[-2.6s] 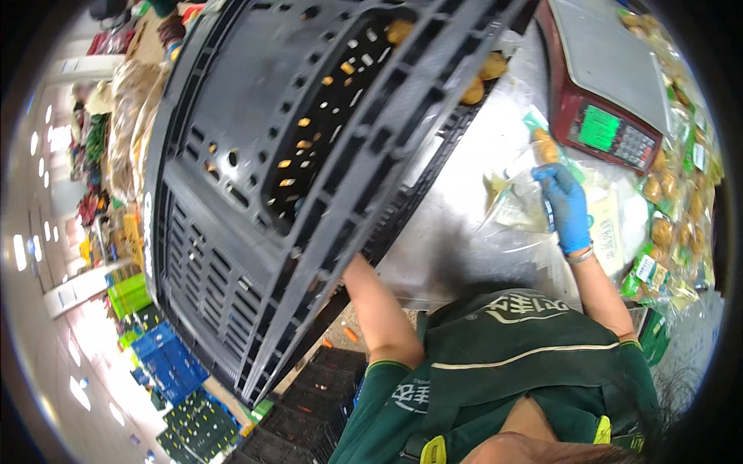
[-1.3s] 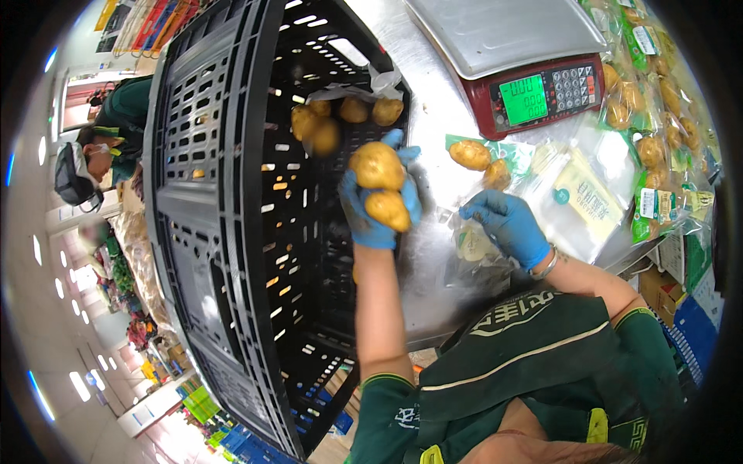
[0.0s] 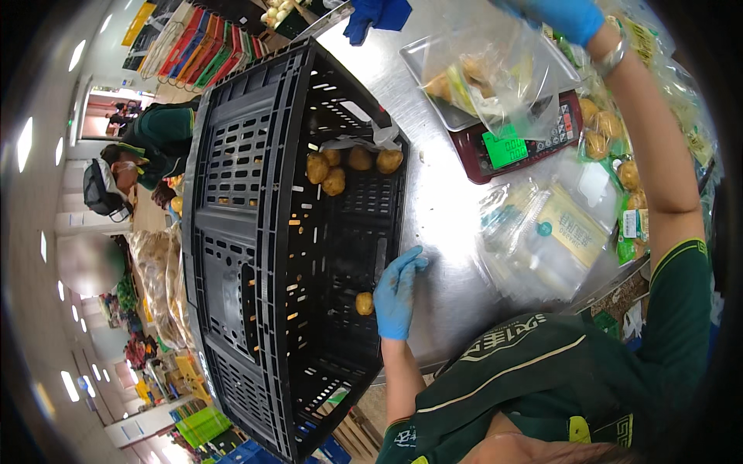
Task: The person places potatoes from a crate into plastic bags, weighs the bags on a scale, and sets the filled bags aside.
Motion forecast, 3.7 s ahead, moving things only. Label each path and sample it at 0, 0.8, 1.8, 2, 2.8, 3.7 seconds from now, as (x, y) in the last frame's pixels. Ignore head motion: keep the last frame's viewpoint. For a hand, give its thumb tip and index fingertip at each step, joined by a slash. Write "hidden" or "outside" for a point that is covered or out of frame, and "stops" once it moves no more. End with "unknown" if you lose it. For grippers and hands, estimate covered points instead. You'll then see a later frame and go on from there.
clear printed plastic bag: (488, 77) (484, 14) (517, 65) (513, 45) (654, 133) (671, 182)
large yellow potato: hidden hidden (448, 191) (496, 68) hidden hidden
left hand: (412, 264)/(416, 250) (457, 261)/(456, 247) (442, 229)/(446, 141) (513, 88)/(485, 56) (449, 229)/(446, 209) (448, 289)/(447, 274)
right hand: outside outside (523, 77)/(522, 33) (517, 62)/(503, 27) unknown

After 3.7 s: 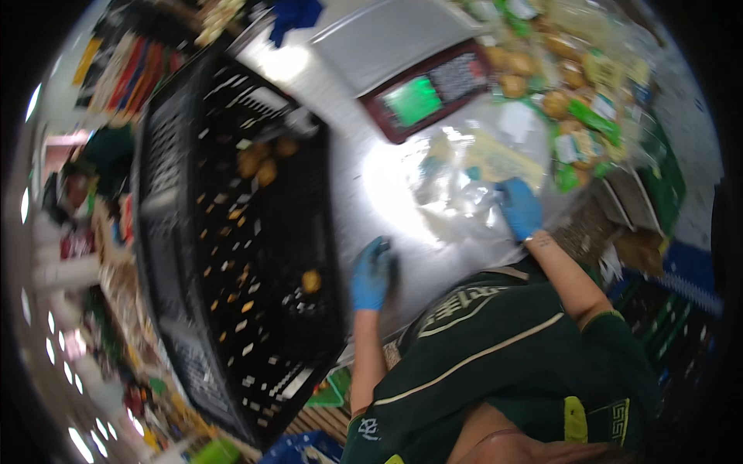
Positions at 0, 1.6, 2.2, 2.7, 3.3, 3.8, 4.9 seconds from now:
clear printed plastic bag: (470, 180) (413, 185) (400, 181) (400, 191) (401, 206) (396, 214) (403, 193)
round yellow potato: hidden hidden hidden (271, 217) (330, 243) (383, 287) (426, 155)
oval yellow potato: hidden hidden hidden (293, 251) (348, 284) (374, 324) (398, 160)
smooth yellow potato: (284, 146) (284, 146) (284, 146) (284, 146) (284, 146) (284, 146) (305, 144)
white plastic strip: (296, 123) (296, 123) (296, 123) (276, 158) (310, 156) stops
left hand: (385, 252)/(382, 239) (270, 150)/(255, 143) (296, 160)/(267, 144) (250, 239)/(290, 195) (303, 253)/(331, 210) (358, 283)/(385, 260) (303, 150)/(292, 142)
right hand: (503, 188)/(505, 182) (422, 209)/(429, 207) (403, 201)/(409, 199) (404, 206)/(409, 207) (402, 216)/(405, 214) (396, 231)/(398, 228) (413, 211)/(411, 214)

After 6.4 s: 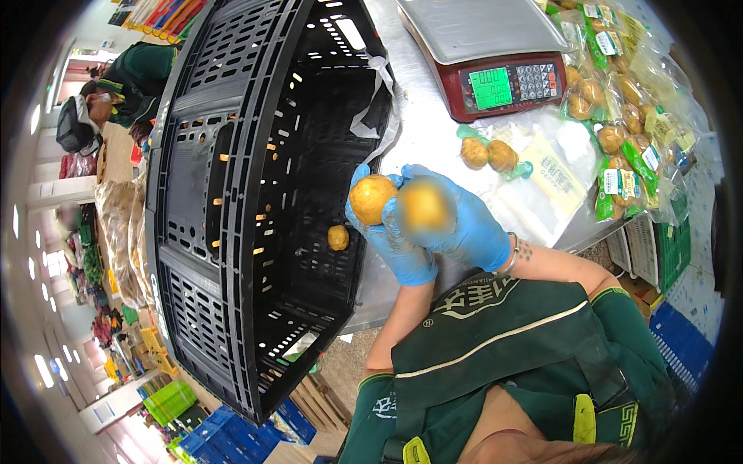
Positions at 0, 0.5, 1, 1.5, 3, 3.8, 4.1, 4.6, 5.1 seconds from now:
clear printed plastic bag: (478, 174) (478, 174) (478, 174) (478, 174) (478, 174) (471, 193) (480, 168) (497, 151) outside
smooth yellow potato: (373, 200) (367, 180) (376, 195) (383, 182) (365, 195) (369, 185) hidden hidden hidden
large spotted yellow potato: (425, 206) (410, 208) (421, 221) (412, 218) (434, 217) (414, 226) (478, 198) hidden hidden
left hand: (389, 202)/(366, 185) (364, 192)/(389, 177) (398, 203)/(369, 177) (362, 190)/(393, 171) (353, 207)/(381, 171) (352, 201)/(385, 165) (502, 207)/(468, 169) (489, 178)/(474, 170) (422, 199)/(410, 174)
right hand: (413, 228)/(408, 173) (434, 216)/(431, 176) (435, 217)/(426, 197) (445, 200)/(433, 183) (429, 231)/(415, 201) (444, 208)/(443, 194) (474, 173)/(456, 166) (530, 110)/(515, 103) unknown

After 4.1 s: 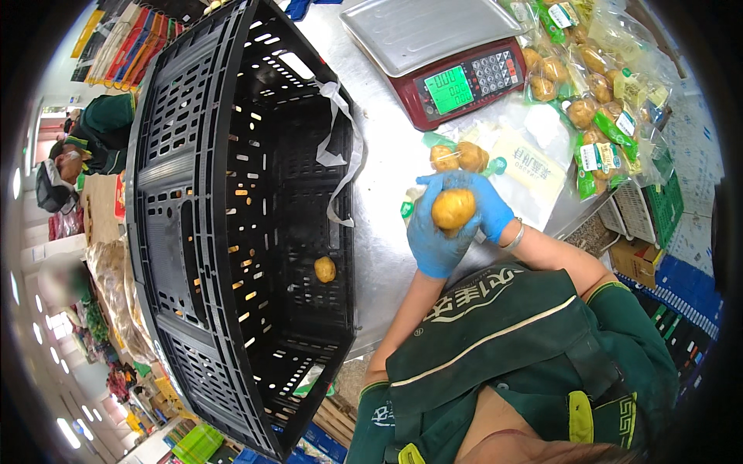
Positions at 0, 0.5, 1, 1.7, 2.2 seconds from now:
clear printed plastic bag: (450, 176) (463, 157) outside (415, 30) (415, 30)
left hand: (478, 214)/(437, 182) (458, 189)/(442, 184) (394, 225)/(376, 204) (406, 237)/(402, 224) (362, 343)/(360, 334)
right hand: (444, 184)/(425, 180) (489, 110)/(472, 105) outside (529, 43)/outside (477, 235)/(464, 230)

